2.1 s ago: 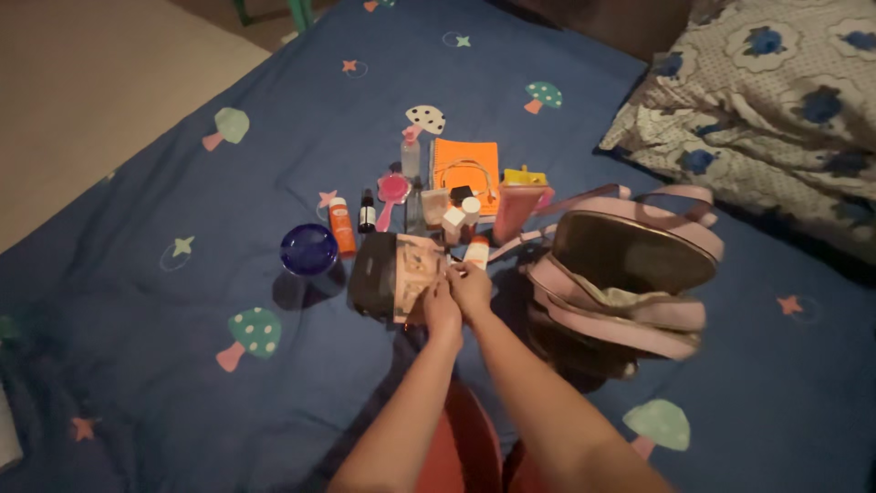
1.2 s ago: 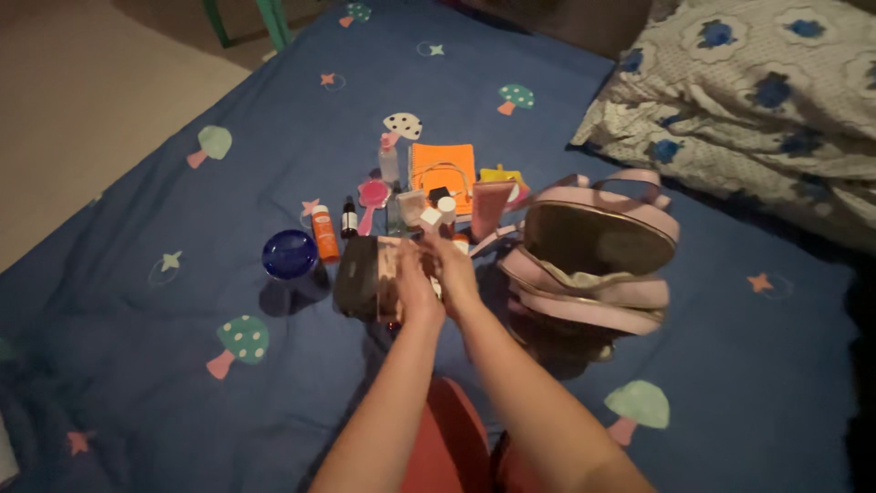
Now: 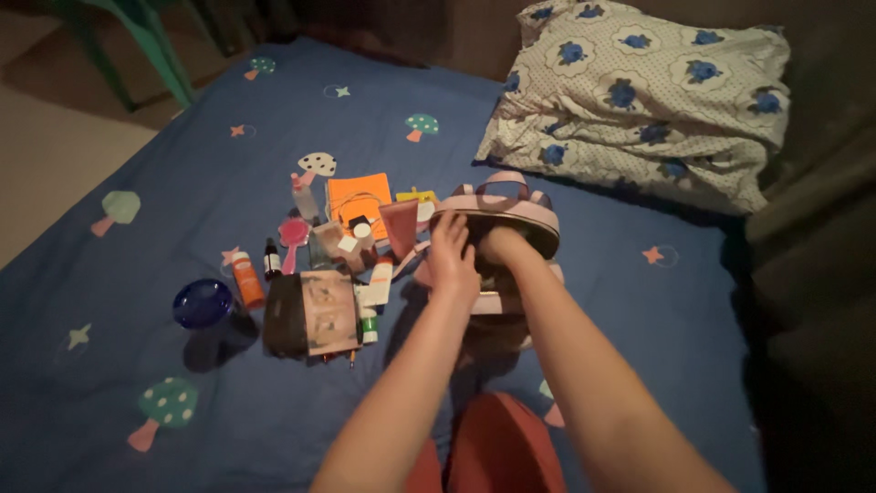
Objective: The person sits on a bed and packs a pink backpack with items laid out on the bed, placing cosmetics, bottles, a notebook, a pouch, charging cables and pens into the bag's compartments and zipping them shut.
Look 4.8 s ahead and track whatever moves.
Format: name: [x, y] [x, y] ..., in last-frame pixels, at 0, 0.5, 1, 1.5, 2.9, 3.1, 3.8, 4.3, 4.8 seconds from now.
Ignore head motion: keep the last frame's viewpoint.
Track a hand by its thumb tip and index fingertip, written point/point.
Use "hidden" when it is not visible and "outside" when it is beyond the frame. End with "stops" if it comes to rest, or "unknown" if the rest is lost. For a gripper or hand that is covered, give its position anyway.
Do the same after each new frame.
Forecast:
black pen: hidden hidden hidden hidden [478, 191] [435, 201] [364, 291] [362, 290] [361, 297]
left hand: [443, 221]/[451, 209] [452, 227]/[451, 211] [452, 228]/[452, 211] [452, 228]/[448, 210] [443, 211]/[454, 189] [416, 211]/[423, 187] [350, 286]/[363, 282] [350, 302]/[351, 301] [345, 263]/[355, 252]
right hand: [469, 245]/[470, 232] [459, 255]/[460, 239] [461, 256]/[461, 236] [471, 255]/[470, 230] [474, 204]/[459, 190] [438, 210]/[429, 194] [355, 287]/[357, 282] [353, 305]/[361, 300] [354, 255]/[350, 255]

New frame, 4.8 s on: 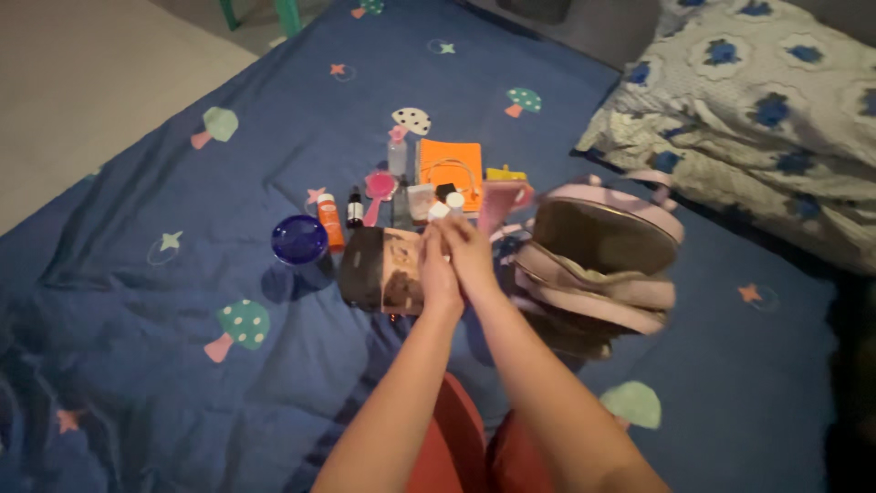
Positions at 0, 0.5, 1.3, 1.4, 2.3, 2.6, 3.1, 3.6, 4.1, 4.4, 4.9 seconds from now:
pink backpack: [600, 263] [600, 263] [600, 263] [594, 263] [583, 269] [581, 270] [585, 277] [605, 269] stops
short dark cosmetic pencil: hidden hidden hidden hidden hidden hidden hidden [592, 225] [594, 171] [479, 205] [414, 251]
left hand: [431, 231]/[440, 221] [515, 193]/[530, 172] [574, 202]/[587, 199] [585, 220]/[581, 205] [589, 256]/[590, 223] [586, 258]/[587, 223] [592, 242]/[587, 221] [588, 217]/[599, 226] [585, 198]/[587, 181] [483, 212]/[485, 196] [424, 254]/[418, 250]
right hand: [442, 225]/[436, 223] [626, 191]/[577, 173] [606, 210]/[585, 206] [584, 215]/[568, 220] [539, 244]/[568, 223] [532, 253]/[556, 239] [544, 249]/[555, 235] [597, 231]/[595, 227] [618, 157]/[609, 146] [570, 180]/[543, 180] [503, 245]/[468, 237]

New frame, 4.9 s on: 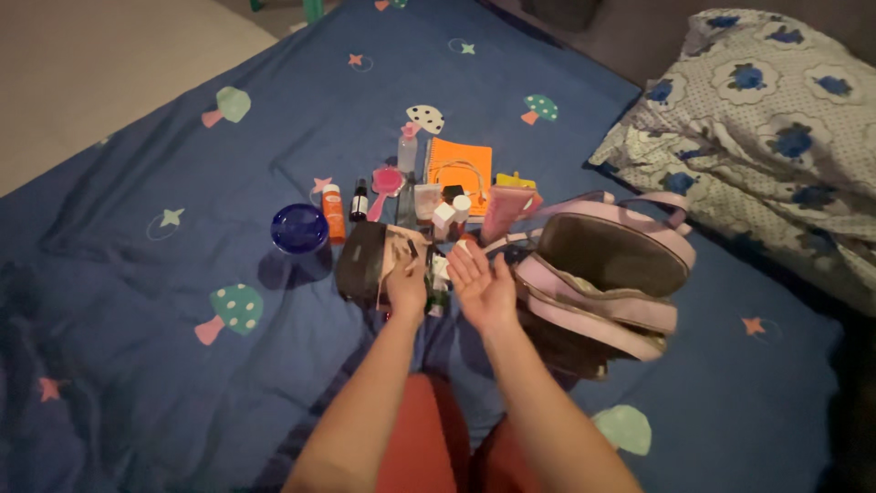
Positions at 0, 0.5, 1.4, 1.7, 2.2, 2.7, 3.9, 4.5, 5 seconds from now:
short dark cosmetic pencil: [412, 251] [418, 268] hidden hidden hidden hidden hidden hidden hidden
left hand: [422, 255]/[416, 251] [422, 276]/[419, 270] [473, 219]/[480, 211] [569, 240]/[571, 229] [598, 264]/[585, 225] [597, 260]/[586, 222] [602, 271]/[586, 218] [609, 265]/[605, 259] [623, 226]/[617, 224]
right hand: [503, 254]/[468, 243] [479, 267]/[447, 258] [528, 218]/[499, 206] [590, 237]/[590, 234] [599, 247]/[575, 221] [581, 240]/[556, 224] [548, 266]/[559, 244] [618, 307]/[638, 283] [576, 406]/[587, 400]

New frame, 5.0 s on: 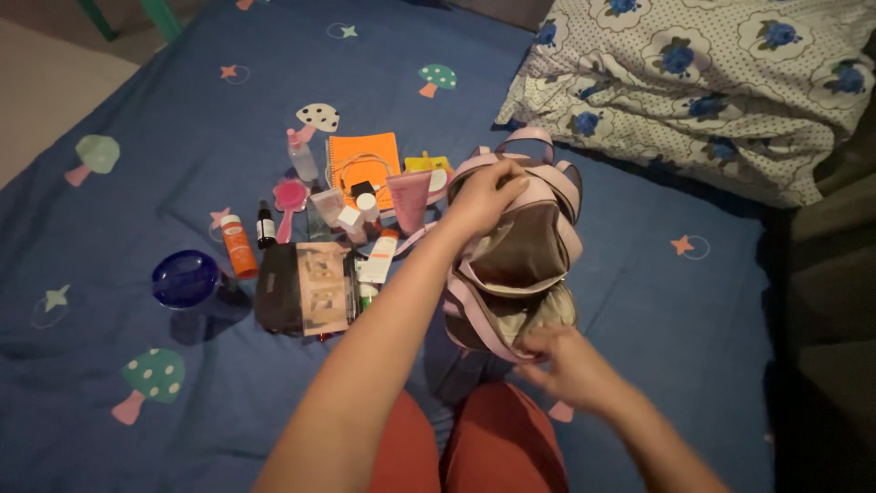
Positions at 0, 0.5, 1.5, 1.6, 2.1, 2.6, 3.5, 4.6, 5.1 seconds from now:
red pen: hidden hidden [563, 220] [567, 219] [463, 195] [361, 260] [337, 297] stops
left hand: [526, 182]/[522, 181] [532, 196]/[529, 195] [550, 192]/[567, 167] [555, 192]/[569, 166] [473, 214]/[460, 184] [366, 275]/[359, 258] [485, 231]/[490, 213] [508, 270]/[517, 250] [508, 272]/[512, 253]
right hand: [523, 372]/[532, 362] [478, 266]/[471, 265] [595, 166]/[582, 154] [595, 164]/[584, 154] [478, 172]/[471, 159] [359, 247]/[362, 240] [527, 281]/[516, 271] [489, 263]/[479, 232] [466, 257]/[460, 233]

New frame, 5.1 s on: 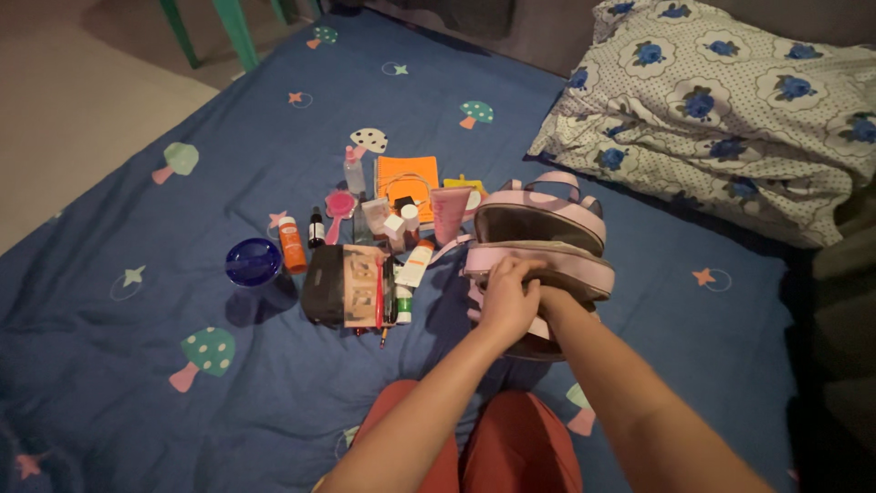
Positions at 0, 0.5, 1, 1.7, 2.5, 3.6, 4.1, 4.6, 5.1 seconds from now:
square beige compact: hidden hidden [553, 232] [442, 224] [441, 308] hidden [432, 302] stops
left hand: [536, 284]/[541, 267] [538, 254]/[537, 251] [510, 213]/[528, 206] [410, 210]/[424, 193] [422, 289]/[427, 293] [405, 213]/[425, 196] [509, 218]/[527, 212] [521, 227]/[535, 227] [515, 237]/[529, 239]
right hand: [495, 272]/[490, 252] [538, 281]/[528, 261] [557, 244]/[551, 237] [465, 217]/[460, 212] [442, 302]/[441, 311] [499, 216]/[484, 209] [574, 235]/[557, 238] [522, 282]/[517, 266] [509, 289]/[507, 268]

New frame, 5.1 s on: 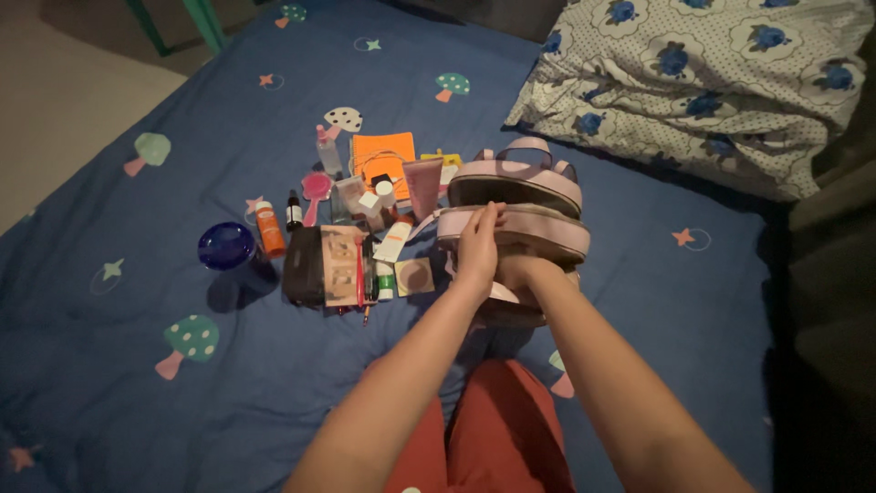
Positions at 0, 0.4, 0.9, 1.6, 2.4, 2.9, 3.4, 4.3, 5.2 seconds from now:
pink backpack: [515, 233] [513, 239] [512, 238] [515, 250] [518, 231] [523, 226] [519, 231] stops
small yellow packet: hidden hidden hidden hidden [529, 244] [466, 229] [337, 317] [352, 326] hidden
left hand: [490, 207]/[506, 208] [490, 212]/[507, 213] [485, 204]/[500, 204] [485, 204]/[500, 206] [487, 198]/[494, 190] [461, 215]/[461, 212] [331, 307]/[329, 302] [341, 313]/[323, 301] [338, 256]/[354, 241]
right hand: [490, 260]/[488, 240] [485, 262]/[486, 239] [481, 263]/[485, 236] [479, 262]/[486, 229] [530, 245]/[520, 235] [469, 231]/[464, 216] [531, 234]/[531, 236] [373, 315]/[372, 298] [405, 245]/[382, 240]

